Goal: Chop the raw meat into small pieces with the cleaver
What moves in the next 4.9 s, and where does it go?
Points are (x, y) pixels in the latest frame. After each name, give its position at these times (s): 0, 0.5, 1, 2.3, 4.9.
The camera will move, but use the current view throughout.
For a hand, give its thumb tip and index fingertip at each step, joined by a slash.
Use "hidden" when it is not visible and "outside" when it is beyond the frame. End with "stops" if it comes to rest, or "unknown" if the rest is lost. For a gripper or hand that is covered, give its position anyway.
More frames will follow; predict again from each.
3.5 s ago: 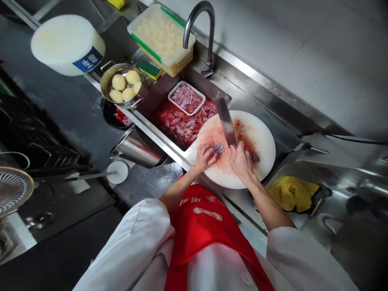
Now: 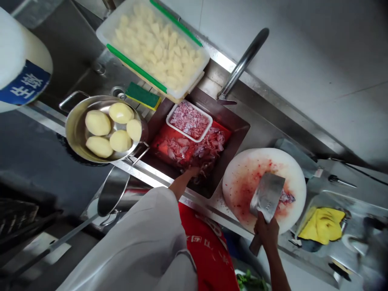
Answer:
steel cleaver: hidden (267, 198) (281, 211) (284, 220) (273, 181)
long raw meat piece: hidden (202, 160) (291, 199) (259, 207) hidden
left hand: (203, 173)/(202, 172) (205, 155)/(202, 162) (301, 204)/(289, 198) (267, 191)/(263, 193) unknown

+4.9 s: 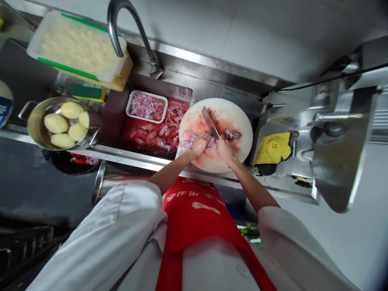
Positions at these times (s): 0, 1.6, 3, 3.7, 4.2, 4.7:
steel cleaver: (210, 124) (217, 129) (218, 122) (221, 125) (213, 153) (210, 153)
long raw meat piece: hidden (190, 148) (193, 137) (191, 141) (193, 139) (195, 139)
right hand: (222, 147)/(222, 145) (223, 145)/(226, 142) (212, 132)/(213, 130) (219, 141)/(221, 139) (215, 168)/(215, 170) (212, 168)/(214, 170)

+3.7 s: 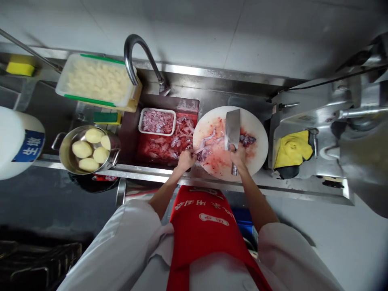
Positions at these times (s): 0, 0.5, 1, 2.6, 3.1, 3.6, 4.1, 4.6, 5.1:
steel cleaver: (233, 130) (228, 160) (226, 161) (223, 133) (220, 135) (233, 149) (224, 156) (246, 151) (235, 145)
long raw meat piece: (204, 150) (207, 148) (209, 148) (193, 150) (192, 151) (190, 149) (191, 149) (144, 150) (186, 139)
left hand: (195, 156)/(196, 157) (205, 146)/(205, 142) (209, 145)/(206, 146) (195, 150)/(193, 150) (193, 152)/(191, 156) (193, 151)/(192, 152) (189, 150)/(188, 152) (148, 147)/(146, 150) (186, 139)/(181, 141)
right hand: (233, 147)/(234, 145) (233, 176)/(233, 177) (230, 176)/(233, 178) (219, 150)/(218, 150) (216, 150)/(218, 150) (228, 165)/(229, 164) (226, 171)/(230, 174) (248, 166)/(249, 169) (238, 159)/(237, 157)

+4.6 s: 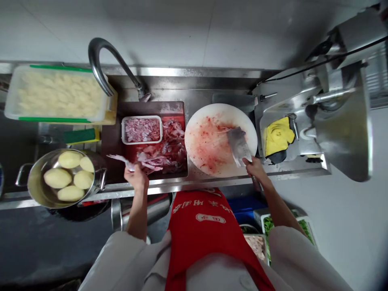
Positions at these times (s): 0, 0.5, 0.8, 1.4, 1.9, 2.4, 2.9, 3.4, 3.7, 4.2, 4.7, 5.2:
steel cleaver: (239, 146) (228, 142) (241, 144) (234, 138) (218, 132) (222, 130) (204, 125) (200, 130) (223, 146) (237, 147) (230, 148) (214, 138)
long raw meat piece: (135, 165) (180, 146) (201, 149) (205, 150) (202, 149) (204, 146) (203, 148) (200, 149) (203, 144) (219, 140) (208, 155) (203, 158)
left hand: (139, 161)/(137, 165) (180, 146)/(175, 149) (200, 142)/(194, 143) (200, 159)/(201, 153) (205, 152)/(202, 149) (205, 147)/(206, 145) (206, 151)/(206, 147) (204, 150)/(205, 148) (204, 150)/(203, 142) (219, 145)/(219, 145) (200, 166)/(203, 166) (199, 166)/(200, 162)
right hand: (243, 160)/(244, 163) (233, 155)/(231, 153) (245, 158)/(245, 159) (242, 154)/(242, 153) (229, 148)/(229, 147) (232, 145)/(233, 142) (218, 141)/(219, 139) (215, 143)/(216, 143) (235, 158)/(236, 158) (245, 159)/(245, 160) (239, 162)/(239, 163) (222, 152)/(222, 153)

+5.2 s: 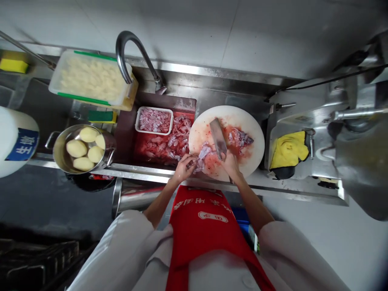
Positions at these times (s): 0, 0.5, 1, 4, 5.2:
steel cleaver: (218, 138) (218, 142) (200, 130) (249, 141) (238, 147)
raw meat piece: hidden hidden hidden (232, 156) (211, 134)
left hand: (197, 162)/(199, 160) (204, 159)/(205, 154) (198, 158)/(202, 156) (170, 141)/(169, 139) (221, 139)/(213, 127)
right hand: (223, 154)/(224, 155) (221, 161)/(222, 161) (208, 146)/(211, 146) (242, 164)/(248, 168) (246, 163)/(244, 162)

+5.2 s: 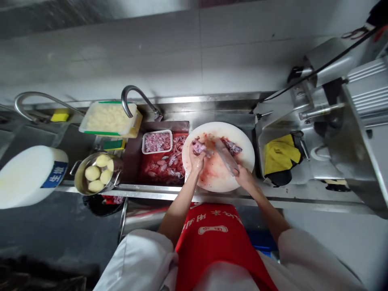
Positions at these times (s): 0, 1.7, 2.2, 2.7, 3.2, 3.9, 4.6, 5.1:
steel cleaver: (226, 156) (203, 154) (195, 154) (198, 157) (194, 153) (199, 162) (187, 154) (201, 158)
raw meat piece: (199, 148) (199, 168) (197, 169) (199, 166) (195, 167) (196, 169) (194, 169) (194, 175)
left hand: (204, 150)/(196, 141) (192, 173)/(193, 170) (194, 172)/(194, 169) (196, 168)/(197, 165) (189, 172)/(190, 169) (190, 172)/(190, 169) (189, 173)/(189, 172) (192, 177)/(191, 172)
right hand: (235, 171)/(235, 170) (213, 168)/(213, 166) (206, 170)/(207, 168) (207, 170)/(209, 168) (203, 167)/(206, 164) (206, 175)/(208, 174) (198, 171)/(200, 170) (210, 172)/(212, 170)

